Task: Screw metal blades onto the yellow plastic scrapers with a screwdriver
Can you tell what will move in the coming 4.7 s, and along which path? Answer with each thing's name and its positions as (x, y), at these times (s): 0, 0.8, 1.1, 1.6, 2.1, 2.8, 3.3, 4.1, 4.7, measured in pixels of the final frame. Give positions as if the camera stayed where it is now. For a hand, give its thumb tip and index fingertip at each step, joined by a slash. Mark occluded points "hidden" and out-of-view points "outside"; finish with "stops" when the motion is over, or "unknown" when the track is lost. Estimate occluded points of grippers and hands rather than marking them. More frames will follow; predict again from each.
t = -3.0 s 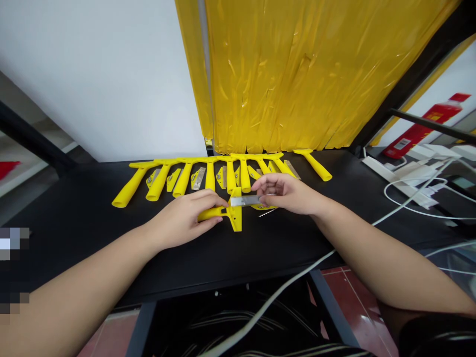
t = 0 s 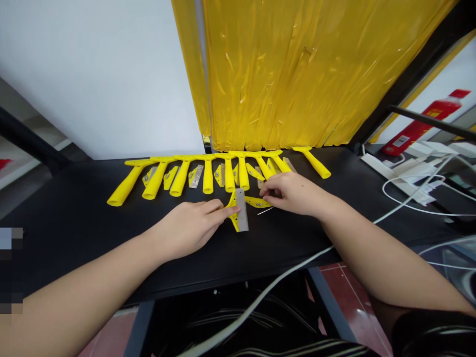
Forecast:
yellow plastic clamp plate: (258, 202) (255, 202) (255, 203) (254, 206) (254, 207) (253, 208) (253, 209) (256, 197) (244, 202)
left hand: (220, 220)/(239, 210) (218, 220)/(236, 212) (218, 220)/(236, 213) (218, 219)/(236, 213) (217, 220)/(236, 215) (217, 220)/(236, 216) (217, 220)/(235, 215) (214, 219)/(231, 213) (215, 221)/(221, 213)
right hand: (267, 197)/(263, 199) (263, 204)/(261, 209) (264, 204)/(259, 208) (264, 205)/(261, 210) (260, 199)/(255, 203) (263, 209)/(261, 213) (258, 204)/(253, 200) (266, 197)/(263, 197) (247, 200)/(250, 189)

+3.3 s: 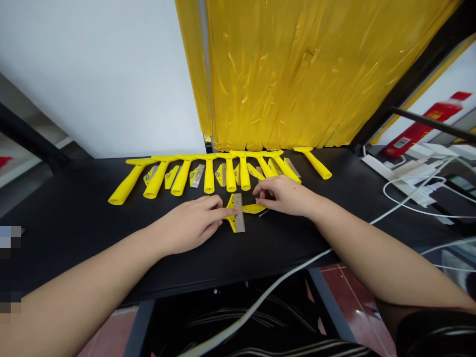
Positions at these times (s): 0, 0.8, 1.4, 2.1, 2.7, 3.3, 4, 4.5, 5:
yellow plastic scraper handle: (207, 215) (205, 214) (210, 216) (210, 218) (210, 216) (202, 202) stops
metal scraper blade: (239, 213) (236, 212) (238, 214) (242, 220) (245, 217) (238, 249) (261, 201) (248, 194) (244, 196)
yellow plastic clamp plate: (254, 208) (258, 196) (247, 201) (237, 213) (237, 211) (225, 190) (229, 202) (232, 198) (234, 198)
left hand: (219, 220)/(237, 215) (215, 218)/(232, 212) (217, 220)/(223, 212) (218, 220)/(232, 212) (216, 216)/(232, 210) (211, 205)/(222, 194) (217, 210)/(224, 200) (218, 207)/(226, 197) (220, 206)/(227, 196)
right hand: (259, 203)/(254, 200) (268, 196)/(265, 197) (248, 199)/(251, 189) (234, 205)/(240, 193) (244, 204)/(245, 201) (255, 285)/(240, 257) (258, 201)/(254, 203) (247, 194)/(250, 191) (242, 200)/(250, 183)

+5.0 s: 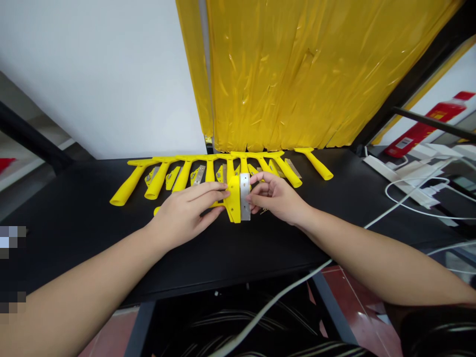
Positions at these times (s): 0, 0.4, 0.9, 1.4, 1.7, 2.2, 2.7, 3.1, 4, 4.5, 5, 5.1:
yellow plastic scraper handle: (204, 205) (204, 205) (204, 206) (205, 207) (206, 208) (207, 210) (208, 212) (209, 213) (209, 213) stops
metal scraper blade: (245, 197) (245, 198) (246, 199) (246, 201) (245, 203) (246, 207) (248, 212) stops
yellow plastic clamp plate: (234, 199) (235, 200) (235, 202) (236, 202) (238, 204) (239, 208) (241, 213) stops
left hand: (220, 208)/(228, 197) (220, 208)/(228, 197) (221, 209)/(231, 198) (222, 210)/(231, 197) (223, 211)/(234, 200) (224, 214)/(237, 204) (227, 218)/(238, 207) (229, 219)/(239, 208) (228, 218)/(239, 206) (224, 218)/(245, 214) stops
right hand: (242, 202)/(251, 185) (242, 200)/(249, 187) (242, 203)/(248, 187) (241, 203)/(248, 188) (240, 202)/(245, 193) (243, 208)/(240, 203) (246, 211)/(242, 208) (246, 216)/(243, 210) (245, 206)/(242, 205) (240, 208)/(243, 209) (242, 208)/(239, 201) (243, 207)/(238, 194)

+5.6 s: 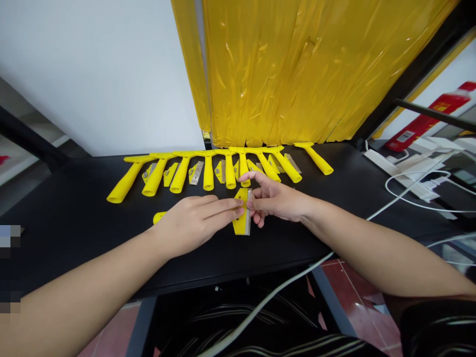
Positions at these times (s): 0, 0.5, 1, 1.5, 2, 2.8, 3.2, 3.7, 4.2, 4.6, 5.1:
metal scraper blade: (248, 212) (239, 203) (241, 207) (242, 208) (244, 208) (249, 215) (245, 209) (242, 205) (243, 198) (245, 197) (248, 203)
yellow plastic clamp plate: (240, 211) (233, 203) (234, 207) (235, 208) (237, 207) (242, 214) (238, 209) (235, 205) (237, 199) (238, 198) (241, 203)
small metal nut: hidden (263, 204) (263, 204) (264, 202) (248, 192) (243, 201) hidden hidden hidden hidden hidden
small metal nut: hidden (251, 208) (251, 208) (251, 208) (251, 208) (251, 206) (251, 206) (246, 203) (237, 207) (237, 208) hidden
left hand: (225, 217)/(244, 214) (224, 211)/(231, 209) (224, 212)/(233, 209) (224, 209)/(232, 209) (222, 211)/(234, 211) (227, 217)/(238, 217) (223, 212)/(233, 213) (222, 209)/(232, 208) (225, 206)/(234, 202) (225, 206)/(235, 202) (224, 211)/(232, 214)
right hand: (244, 208)/(240, 184) (266, 187)/(264, 188) (265, 204)/(263, 206) (269, 201)/(263, 205) (251, 194)/(250, 196) (243, 201)/(246, 189) (254, 206)/(249, 206) (248, 206)/(248, 208) (235, 210)/(246, 198) (238, 200)/(244, 183) (240, 203)/(244, 188)

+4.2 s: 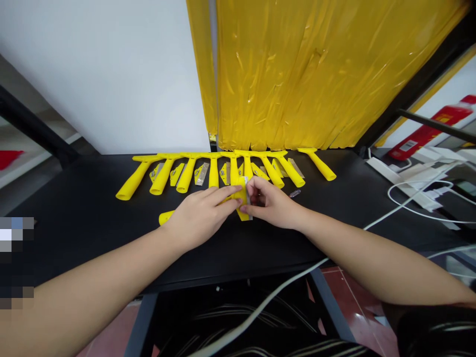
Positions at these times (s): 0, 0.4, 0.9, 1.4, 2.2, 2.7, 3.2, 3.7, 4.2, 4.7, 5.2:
yellow plastic scraper handle: (207, 209) (208, 209) (212, 210) (212, 198) (203, 216) (208, 222) (206, 227) (201, 217) (197, 212) stops
metal scraper blade: (248, 199) (249, 198) (253, 204) (239, 183) (231, 175) (235, 178) (238, 181) (231, 176) (219, 163) stops
yellow plastic clamp plate: (242, 200) (243, 199) (246, 204) (231, 185) (229, 181) (232, 185) (234, 188) (228, 182) (217, 171) stops
small screwdriver: (292, 195) (292, 195) (292, 195) (292, 195) (292, 195) (292, 195) (287, 198) (284, 201) (264, 185) (253, 181) (253, 182)
small metal screw: (262, 197) (262, 197) (262, 197) (262, 197) (248, 192) (243, 195) (244, 198) (238, 188) (227, 173) stops
left hand: (231, 206)/(239, 203) (230, 207)/(239, 203) (229, 211)/(236, 215) (221, 202)/(221, 202) (228, 190)/(215, 183) (235, 195)/(222, 190) (234, 199)/(226, 191) (227, 190)/(212, 184) (220, 185)/(198, 178) (222, 189)/(199, 182) (222, 188)/(199, 182)
right hand: (240, 211)/(251, 200) (243, 201)/(249, 184) (245, 204)/(249, 190) (267, 187)/(264, 187) (250, 195)/(250, 197) (243, 197)/(247, 199) (244, 200)/(258, 193) (293, 199)/(286, 201) (265, 187)/(266, 191) (258, 186)/(258, 190) (258, 188)/(260, 192)

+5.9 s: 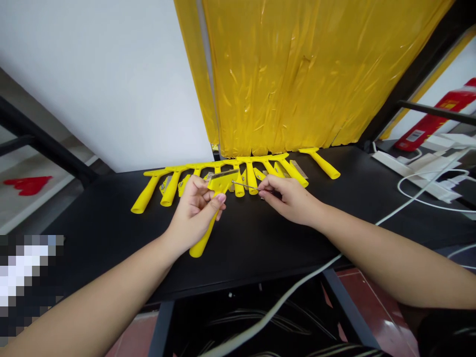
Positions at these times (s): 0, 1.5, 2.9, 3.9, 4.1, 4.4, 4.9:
yellow plastic scraper handle: (209, 218) (214, 225) (220, 234) (213, 223) stops
metal scraper blade: (225, 174) (230, 177) (241, 184) (232, 176) (225, 172) stops
yellow plastic clamp plate: (222, 181) (228, 185) (238, 191) (230, 183) (224, 179) stops
small screwdriver: (254, 188) (260, 180) hidden (268, 177) (263, 190) stops
small metal screw: (231, 181) hidden hidden (240, 188) (235, 184) stops
left hand: (227, 198)/(204, 193) (233, 191)/(218, 188) (245, 201)/(233, 197) (233, 192)/(220, 188) (229, 188)/(214, 185) (230, 188)/(212, 187) (232, 190)/(215, 190)
right hand: (261, 194)/(263, 197) (270, 189)/(265, 189) (253, 201)/(256, 203) (263, 189)/(266, 190) (263, 194)/(258, 196) stops

